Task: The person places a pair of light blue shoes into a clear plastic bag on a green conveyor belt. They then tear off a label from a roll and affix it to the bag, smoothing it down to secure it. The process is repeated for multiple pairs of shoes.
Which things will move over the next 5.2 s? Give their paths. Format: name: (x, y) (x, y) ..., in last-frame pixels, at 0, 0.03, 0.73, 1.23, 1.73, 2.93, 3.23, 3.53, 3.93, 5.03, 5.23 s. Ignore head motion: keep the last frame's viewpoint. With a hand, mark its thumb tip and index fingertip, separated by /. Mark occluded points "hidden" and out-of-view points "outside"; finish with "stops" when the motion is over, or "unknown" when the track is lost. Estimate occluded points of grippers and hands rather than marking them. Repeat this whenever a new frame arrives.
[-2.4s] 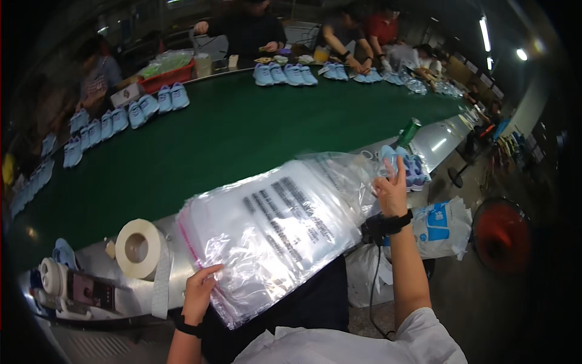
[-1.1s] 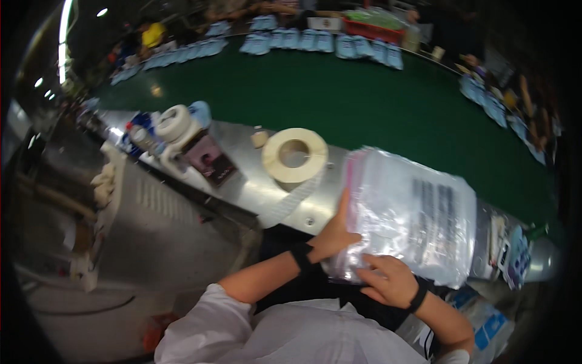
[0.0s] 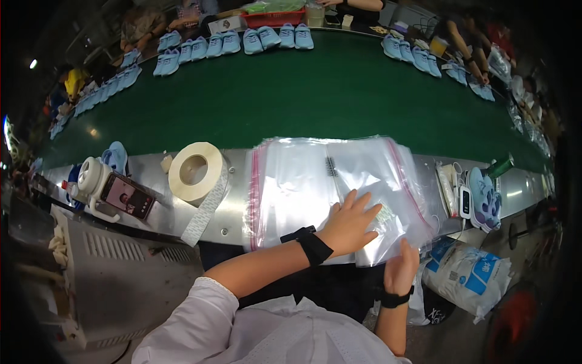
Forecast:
left hand: (375, 233)/(381, 201) (373, 234)/(379, 204) (344, 251)/(350, 229) (202, 248)/(192, 239) (214, 257)/(206, 257) (352, 208)/(339, 182) (282, 227)/(278, 208) (195, 248)/(189, 241) (218, 249)/(206, 239) (204, 229)/(209, 221) (234, 284)/(231, 257)
right hand: (405, 241)/(410, 229) (407, 245)/(416, 232) (337, 264)/(362, 226) (362, 260)/(362, 229) (352, 263)/(357, 231) (360, 258)/(359, 248) (344, 267)/(354, 245) (315, 273)/(317, 260) (245, 279)/(241, 273) (262, 293)/(265, 294) (250, 280)/(253, 281)

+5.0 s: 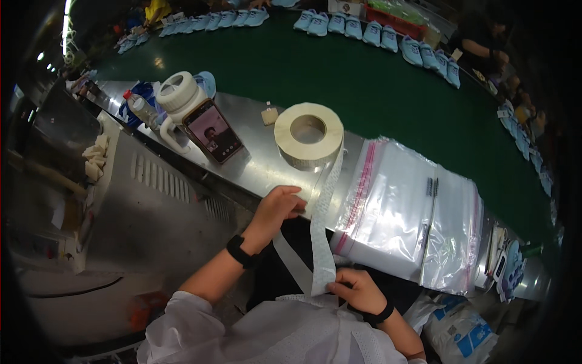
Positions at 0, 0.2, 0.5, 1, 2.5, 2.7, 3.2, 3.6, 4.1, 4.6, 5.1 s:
small white label: hidden hidden hidden (327, 252) (386, 217) (388, 220) (392, 228) hidden hidden hidden hidden
left hand: (295, 201)/(299, 193) (310, 269)/(315, 240) (317, 268)/(322, 243) (330, 257)/(331, 249) (391, 209)/(392, 213) (400, 212)/(399, 220) (261, 198)/(269, 196) (254, 219)/(252, 203) (284, 245)/(284, 243) (298, 239)/(306, 234) (326, 238)/(327, 217)
right hand: (329, 284)/(330, 286) (326, 268)/(326, 270) (330, 267)/(330, 265) (330, 257)/(333, 255) (426, 233)/(420, 232) (392, 247)/(402, 231) (399, 245)/(398, 245) (455, 287)/(463, 287) (427, 258)/(448, 242) (460, 343)/(465, 339) (347, 275)/(349, 256)

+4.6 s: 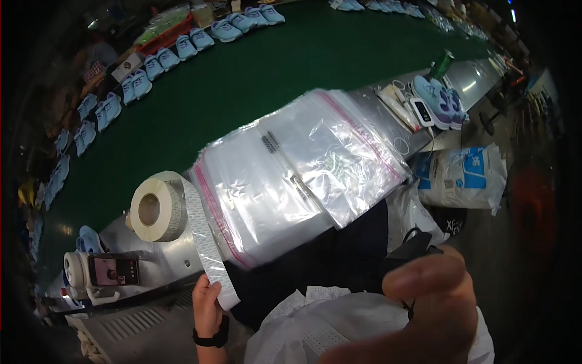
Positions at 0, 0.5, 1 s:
roll of labels: (156, 209) (158, 204) (159, 195)
left hand: (219, 283)/(221, 274) (225, 271)/(216, 252) (239, 274)/(233, 266)
right hand: (368, 331)/(361, 333) (257, 288)/(244, 273) (241, 268)/(242, 264)

